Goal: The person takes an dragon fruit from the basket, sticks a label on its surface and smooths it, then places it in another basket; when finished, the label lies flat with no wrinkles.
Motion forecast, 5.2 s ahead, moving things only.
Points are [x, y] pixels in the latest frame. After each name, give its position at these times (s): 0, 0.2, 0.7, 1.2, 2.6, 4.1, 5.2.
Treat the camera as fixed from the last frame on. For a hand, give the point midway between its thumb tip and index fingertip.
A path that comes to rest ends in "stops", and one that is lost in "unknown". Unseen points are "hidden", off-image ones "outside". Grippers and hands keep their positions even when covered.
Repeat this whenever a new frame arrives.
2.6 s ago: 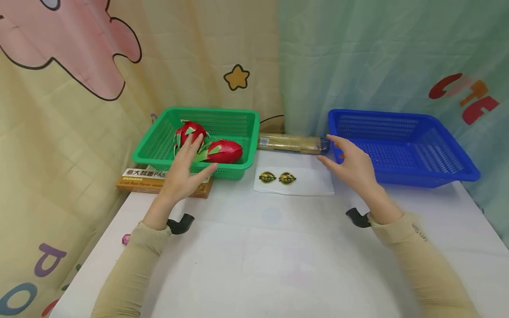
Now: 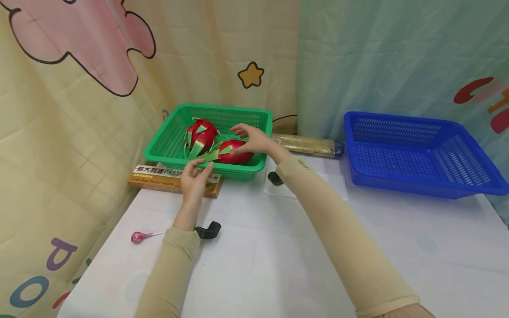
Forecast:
red dragon fruit: [235, 152] [235, 152] [234, 153] [232, 154] [285, 188] [286, 212] [288, 214]
left hand: [206, 160] [205, 161] [206, 161] [206, 161] [259, 182] [280, 208] [266, 194]
right hand: [228, 141] [226, 143] [221, 143] [222, 149] [287, 182] [300, 205] [303, 180]

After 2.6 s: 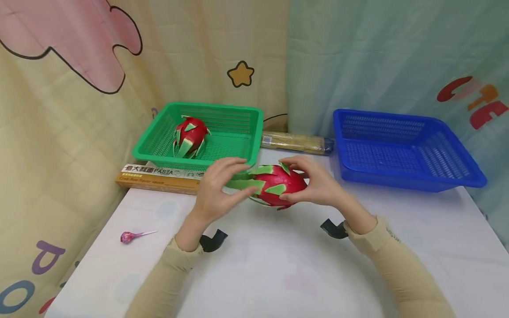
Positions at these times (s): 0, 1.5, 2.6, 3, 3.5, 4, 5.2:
red dragon fruit: [277, 185] [278, 209] stops
black and gold sticker label: hidden [289, 178] [289, 178] [289, 178] [288, 178] [291, 174] [291, 210]
left hand: [251, 179] [272, 205] [258, 191] [259, 192] unknown
right hand: [279, 179] [292, 201] [295, 177] [293, 176] [291, 174] [296, 174] [294, 205]

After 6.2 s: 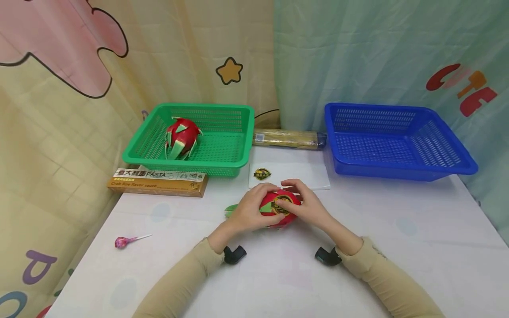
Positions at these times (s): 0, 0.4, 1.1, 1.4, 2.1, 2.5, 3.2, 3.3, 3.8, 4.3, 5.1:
left hand: [281, 204] [283, 205] [279, 196] [277, 194] [281, 197] [273, 191] [283, 202] [283, 203] [281, 200] stops

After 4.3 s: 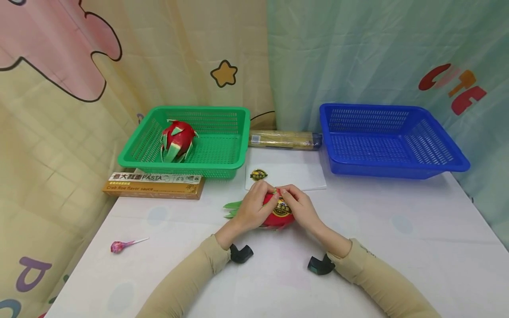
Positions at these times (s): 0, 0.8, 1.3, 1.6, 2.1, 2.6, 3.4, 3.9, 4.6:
red dragon fruit: [274, 210] [273, 211] [274, 211] [273, 210] [277, 209] [347, 185] [366, 143] stops
black and gold sticker label: [281, 208] [280, 208] [279, 207] [279, 207] [282, 206] [366, 182] [370, 144] [369, 146] [369, 148]
left hand: [274, 195] [276, 199] [279, 205] [278, 204] [275, 197] [286, 169] [333, 158] [317, 154] [178, 84]
right hand: [277, 191] [276, 192] [275, 193] [275, 195] [276, 206] [353, 178] [370, 137] [346, 128] [237, 159]

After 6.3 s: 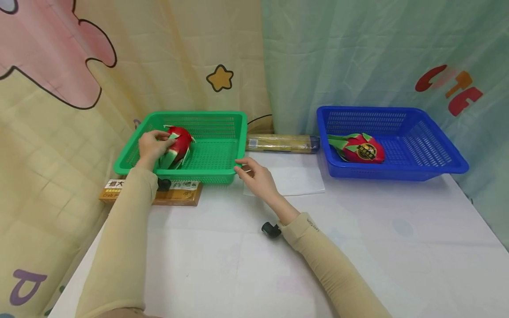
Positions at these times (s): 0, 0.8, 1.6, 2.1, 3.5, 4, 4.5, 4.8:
red dragon fruit: [177, 145] [184, 140] [249, 148] [296, 210] [295, 217] stops
black and gold sticker label: [258, 179] [258, 179] [258, 179] [258, 179] [258, 179] [259, 182] [261, 183] [266, 170]
left hand: [168, 138] [173, 127] [231, 139] [280, 202] [252, 185] stops
right hand: [233, 165] [233, 165] [284, 152] [312, 207] [284, 177] [270, 177] [268, 184] [274, 173]

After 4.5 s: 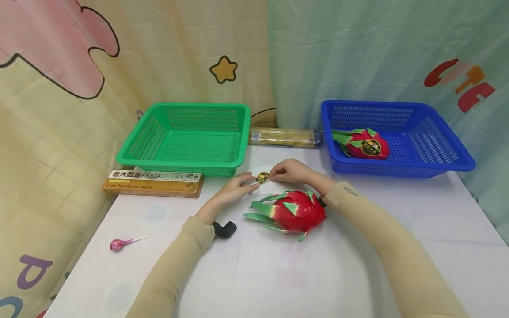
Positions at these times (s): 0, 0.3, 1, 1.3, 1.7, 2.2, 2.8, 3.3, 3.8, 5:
red dragon fruit: [297, 212] [297, 212] [297, 212] [295, 209] [295, 210] [296, 208] [295, 210] [295, 207] [286, 209] [288, 208]
black and gold sticker label: [262, 178] [268, 165] [313, 210] [314, 214] [313, 212] [311, 211] [309, 213] [301, 200] [290, 210] [293, 209]
left hand: [255, 182] [255, 181] [293, 210] [294, 206] [297, 207] [303, 209] [299, 205] [288, 192] [283, 191] [287, 193]
right hand: [270, 178] [276, 168] [318, 203] [320, 211] [318, 211] [299, 204] [304, 198] [300, 188] [291, 196] [290, 198]

